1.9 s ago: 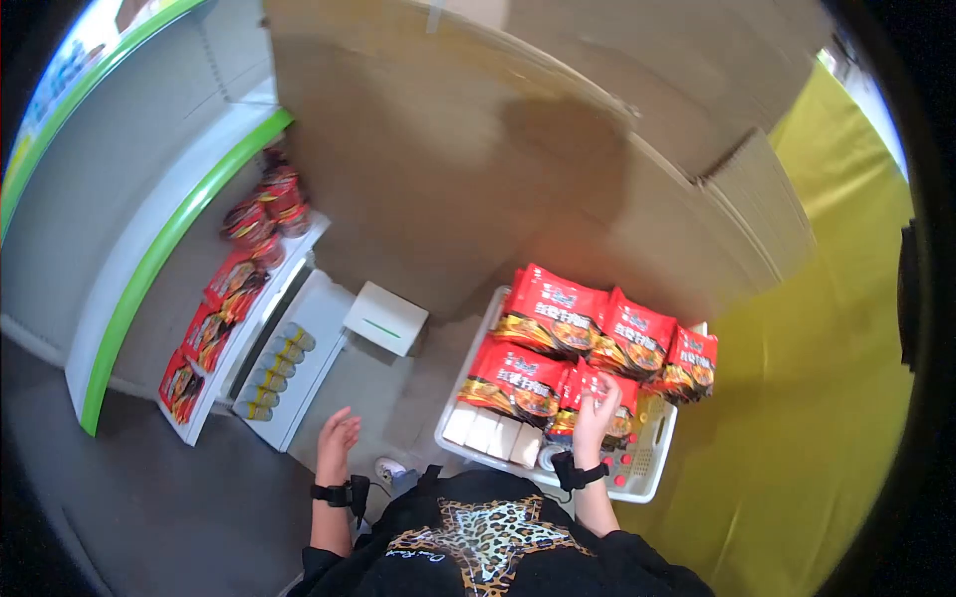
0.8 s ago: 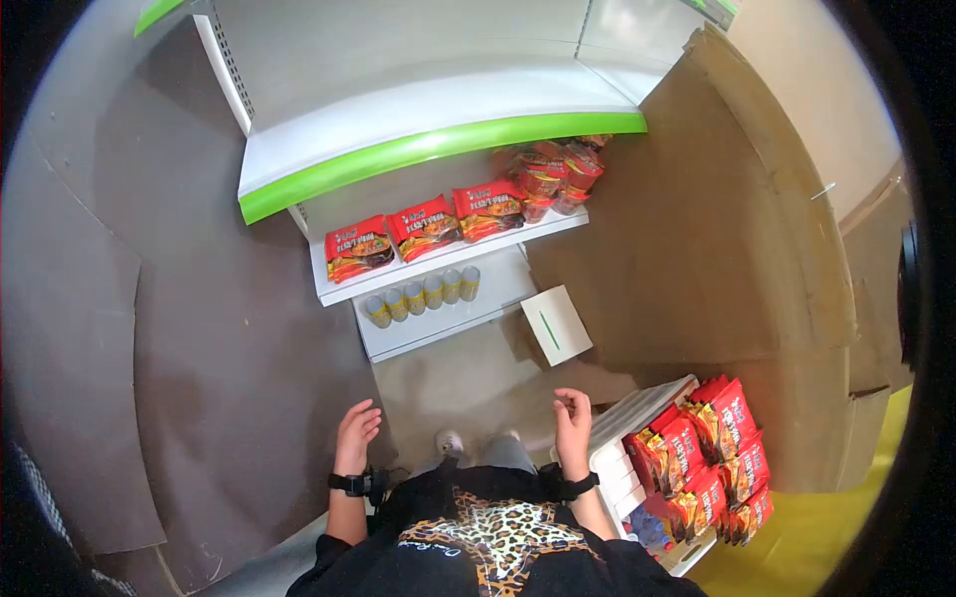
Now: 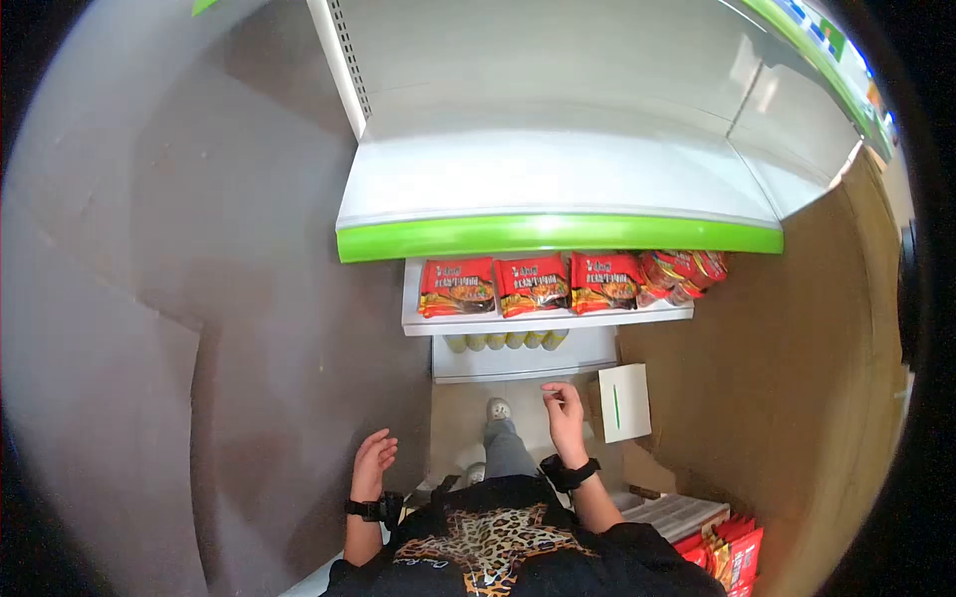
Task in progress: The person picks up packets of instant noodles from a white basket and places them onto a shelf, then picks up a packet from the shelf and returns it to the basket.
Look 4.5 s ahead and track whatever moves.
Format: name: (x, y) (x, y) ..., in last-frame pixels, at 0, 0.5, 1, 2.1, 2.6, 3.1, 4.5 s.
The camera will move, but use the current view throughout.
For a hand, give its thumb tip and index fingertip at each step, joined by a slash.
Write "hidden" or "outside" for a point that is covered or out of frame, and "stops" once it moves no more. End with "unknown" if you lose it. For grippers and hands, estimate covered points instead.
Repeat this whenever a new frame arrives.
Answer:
red instant noodle packet: (456, 287) hidden hidden (467, 437) (533, 487) (575, 526) (683, 584)
left hand: (384, 441)/(387, 432) (412, 330)/(412, 333) (421, 321)/(420, 326) (428, 463)/(440, 438) (479, 506)/(500, 484) (523, 537)/(549, 518) (674, 579)/(683, 572)
right hand: (549, 397)/(547, 389) (501, 320)/(501, 312) (500, 321)/(496, 316) (521, 466)/(510, 440) (572, 522)/(564, 509) (602, 561)/(598, 557) outside

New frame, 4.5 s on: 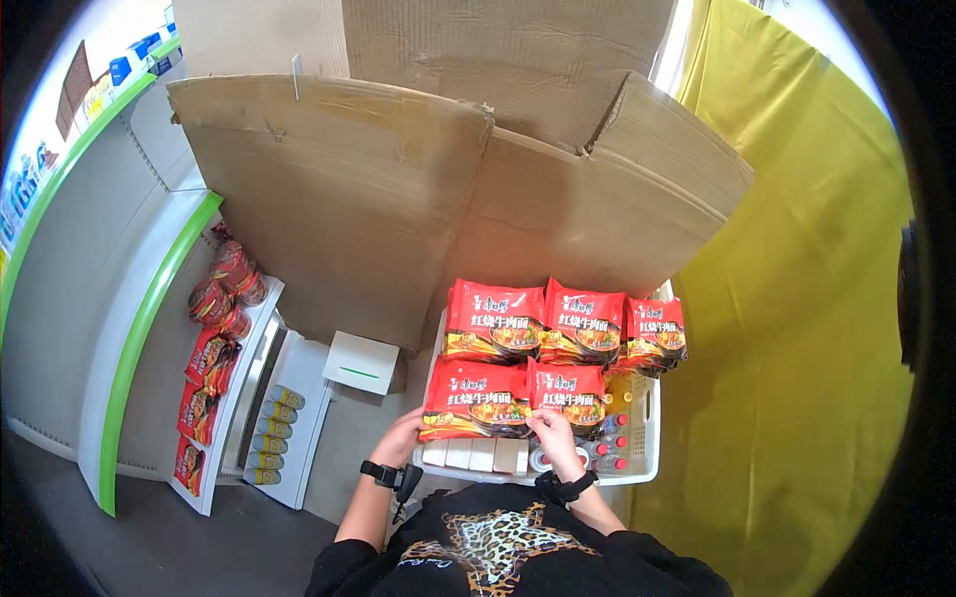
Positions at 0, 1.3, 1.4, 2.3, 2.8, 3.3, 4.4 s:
left hand: (427, 425)/(441, 404) (426, 418)/(429, 409) (426, 419)/(429, 410) (313, 509)/(315, 500) (265, 548)/(266, 539) (238, 553)/(241, 544) (226, 555)/(228, 549)
right hand: (528, 419)/(527, 419) (496, 445)/(499, 420) (494, 447)/(499, 420) (415, 466)/(412, 453) (321, 494)/(314, 484) (293, 508)/(289, 501) (221, 485)/(218, 480)

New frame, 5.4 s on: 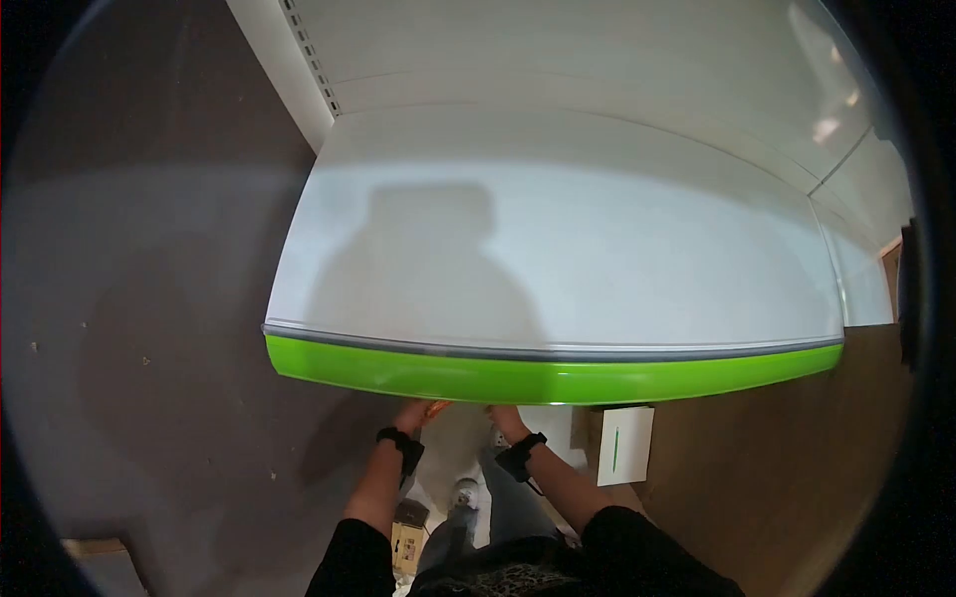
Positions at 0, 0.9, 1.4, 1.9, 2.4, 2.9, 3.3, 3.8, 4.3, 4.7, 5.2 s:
red instant noodle packet: (436, 407) (448, 505) (453, 570) outside outside outside outside outside outside stops
left hand: (438, 397)/(437, 392) (426, 532)/(429, 516) unknown
right hand: (485, 397)/(483, 396) (508, 536)/(500, 525) outside outside outside outside outside outside outside outside outside

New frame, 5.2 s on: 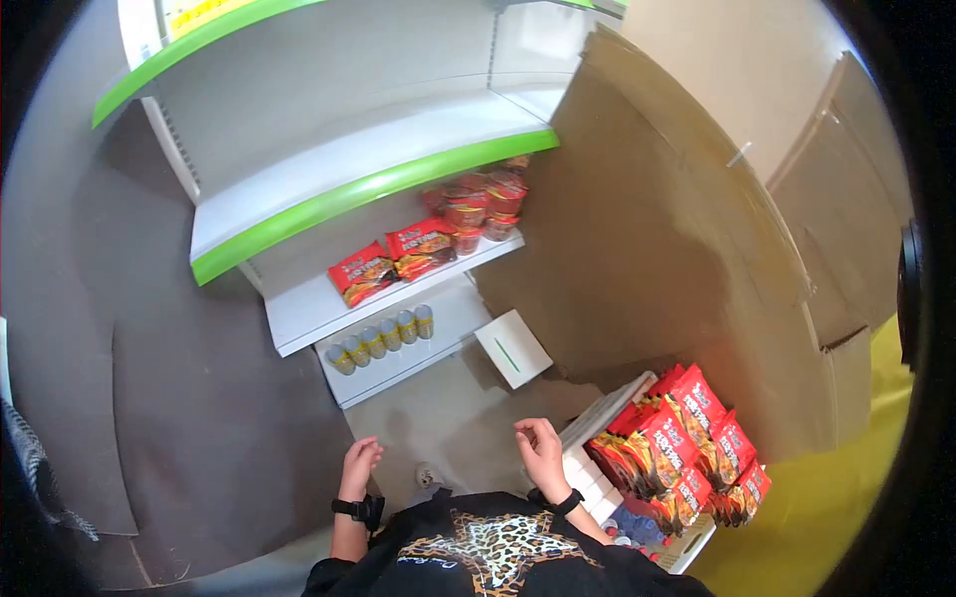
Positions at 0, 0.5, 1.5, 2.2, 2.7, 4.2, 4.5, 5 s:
red instant noodle packet: (421, 248) (421, 248) (421, 248) (421, 262) (421, 273) (471, 447) (531, 466) (665, 505)
left hand: (373, 444)/(377, 440) (326, 453)/(330, 449) (314, 414)/(318, 413) (398, 262)/(396, 265) (401, 289)/(405, 293) (424, 447)/(435, 438) (481, 457)/(491, 450) (625, 498)/(629, 490)
right hand: (522, 436)/(522, 428) (452, 439)/(451, 431) (408, 344)/(406, 338) (453, 248)/(453, 249) (442, 272)/(437, 274) (526, 436)/(514, 431) (581, 462)/(572, 447) (667, 531)/(670, 508)

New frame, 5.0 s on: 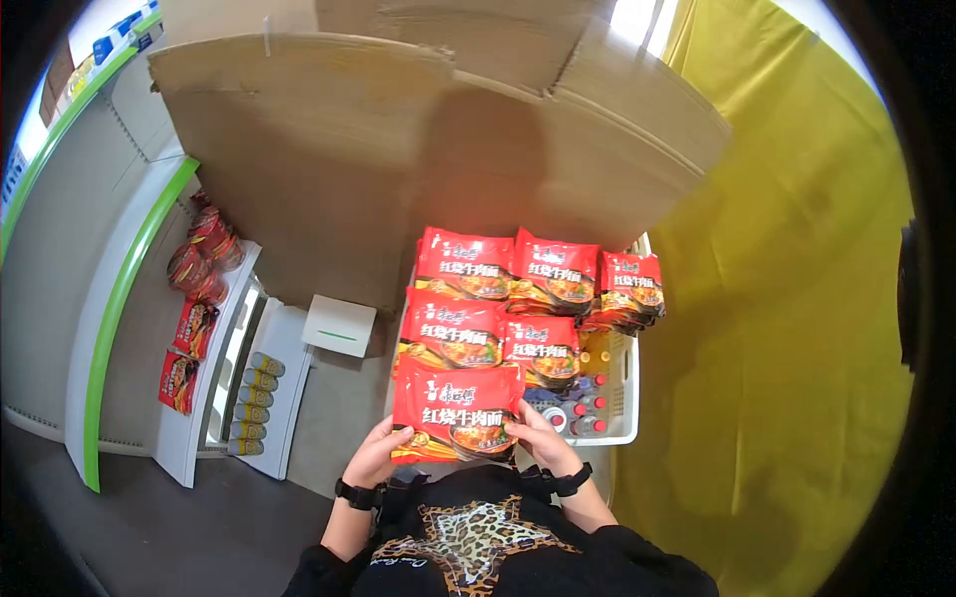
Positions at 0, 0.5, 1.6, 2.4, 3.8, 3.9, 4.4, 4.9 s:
red instant noodle packet: (457, 410) (556, 357) (547, 340) stops
left hand: (409, 429)/(419, 413) (521, 382)/(521, 366) (517, 375)/(506, 354) (311, 425)/(309, 412) (198, 505)/(200, 499) (191, 490)/(194, 486) (185, 426)/(193, 431) (194, 423)/(200, 422)
right hand: (505, 425)/(500, 393) (586, 375)/(579, 356) (576, 354)/(582, 334) (450, 397)/(453, 372) (194, 421)/(187, 414) (189, 409)/(182, 401) (198, 377)/(199, 370) (179, 367)/(185, 370)

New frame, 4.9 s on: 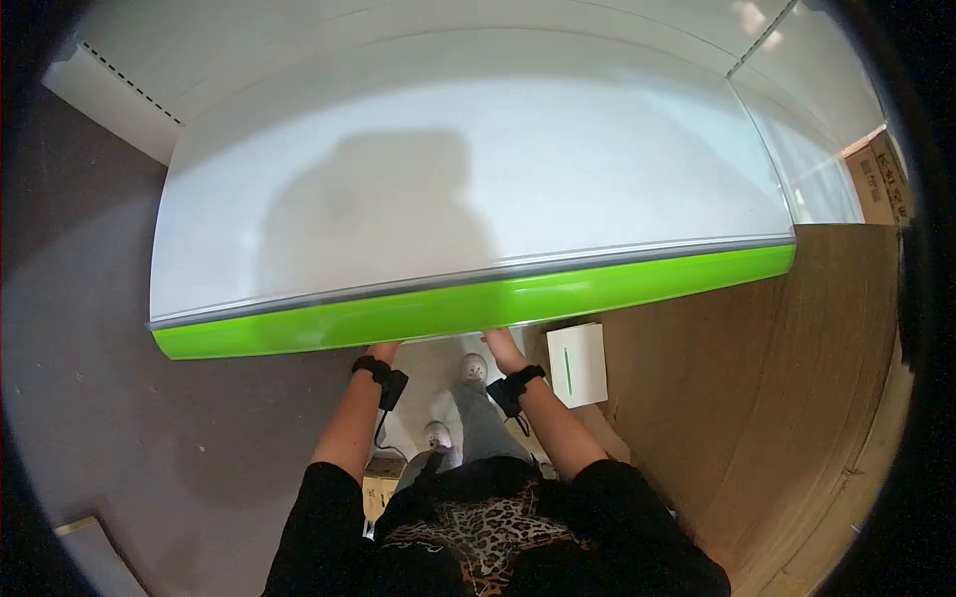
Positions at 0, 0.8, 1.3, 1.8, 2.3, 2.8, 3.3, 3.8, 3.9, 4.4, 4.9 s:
red instant noodle packet: hidden (448, 429) (437, 506) (503, 559) outside (539, 595) (553, 587) (558, 580) (556, 578) outside outside
left hand: (394, 318)/(396, 313) (418, 439)/(423, 427) (402, 508)/(411, 496) (465, 551)/(480, 542) (505, 590)/(517, 582) (519, 591)/(528, 583) (535, 580)/(544, 567) (535, 574)/(541, 563) (531, 572)/(536, 562) outside/(535, 589) outside
right hand: (477, 315)/(472, 308) (481, 458)/(481, 456) (462, 532)/(462, 531) (511, 590)/(508, 589) outside outside outside outside outside outside outside

